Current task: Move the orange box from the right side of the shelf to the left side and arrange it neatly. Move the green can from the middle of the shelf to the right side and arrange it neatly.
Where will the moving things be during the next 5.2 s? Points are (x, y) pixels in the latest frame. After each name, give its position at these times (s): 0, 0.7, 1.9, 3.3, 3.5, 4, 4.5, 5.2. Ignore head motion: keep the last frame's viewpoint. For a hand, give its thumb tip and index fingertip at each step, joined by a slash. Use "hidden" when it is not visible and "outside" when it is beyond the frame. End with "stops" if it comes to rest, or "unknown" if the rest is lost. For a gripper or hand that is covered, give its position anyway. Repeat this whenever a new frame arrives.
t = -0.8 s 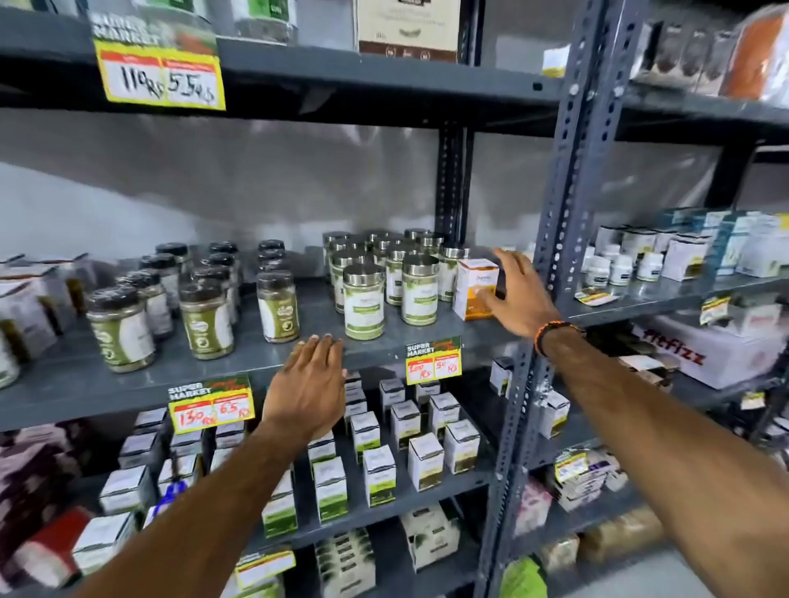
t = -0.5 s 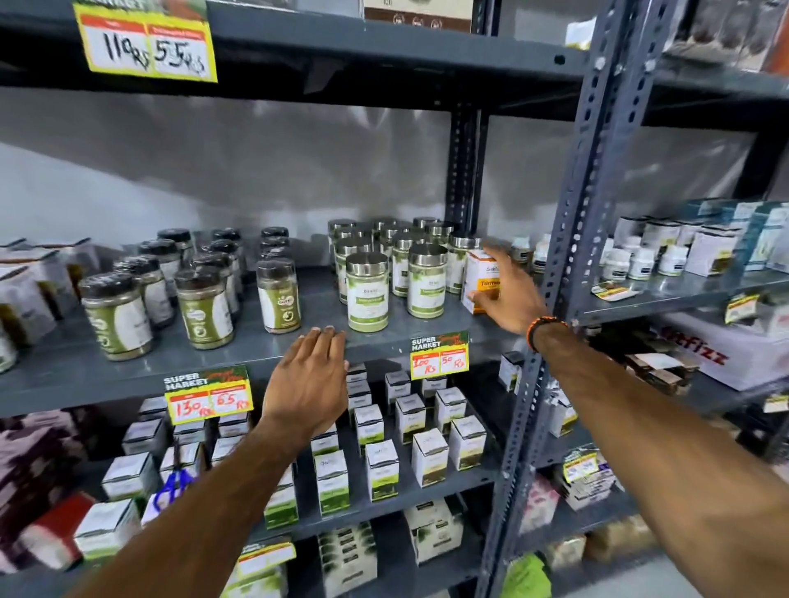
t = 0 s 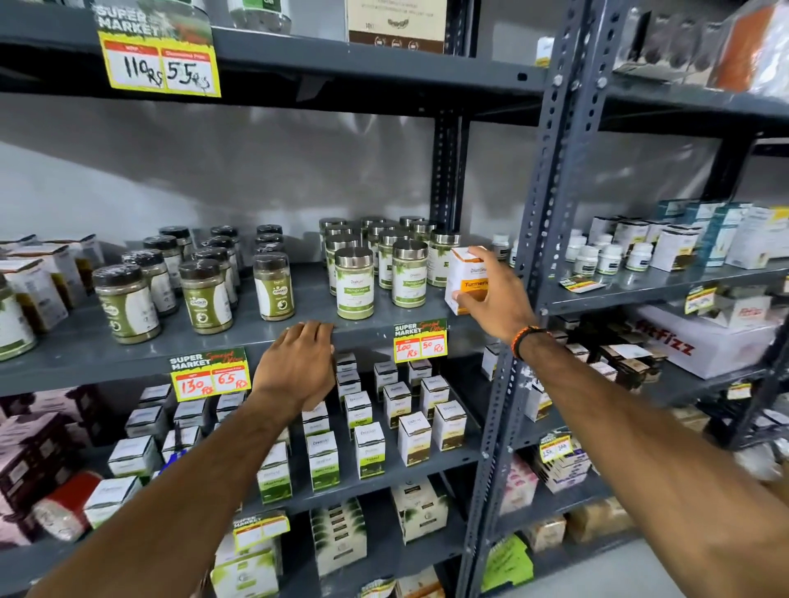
orange and white turmeric box: (466, 281) (102, 340) (7, 325) (34, 323) stops
green can with silver lid: (11, 321) (11, 321) (11, 321) (124, 283) (234, 293) (480, 283) (478, 279) (464, 277)
left hand: (328, 349)/(325, 330) outside outside outside outside (295, 361)/(293, 324) (333, 338)/(324, 315) (332, 342)/(322, 319)
right hand: (456, 298)/(470, 250) (74, 366)/(88, 298) outside outside (26, 274)/(111, 251) (438, 264)/(471, 242) (459, 257)/(490, 242) (449, 301)/(467, 285)

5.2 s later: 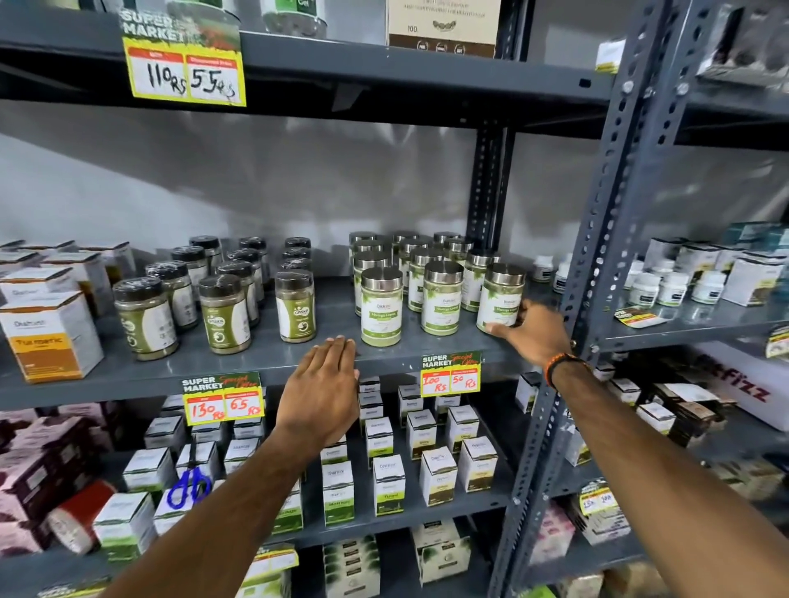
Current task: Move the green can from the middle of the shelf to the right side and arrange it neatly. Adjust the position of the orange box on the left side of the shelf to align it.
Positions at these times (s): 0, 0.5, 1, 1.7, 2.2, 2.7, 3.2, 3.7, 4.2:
orange and white turmeric box: (52, 337) (52, 337) (52, 337) (52, 337) (52, 337) (31, 333) (14, 329) stops
left hand: (352, 373)/(344, 345) (353, 375)/(344, 347) (353, 375)/(346, 343) outside outside outside outside outside outside
right hand: (484, 331)/(505, 313) (484, 336)/(504, 316) (482, 338)/(508, 318) (165, 341)/(189, 300) outside/(45, 278) outside/(44, 289) outside/(48, 287) outside/(18, 344) outside/(12, 342)

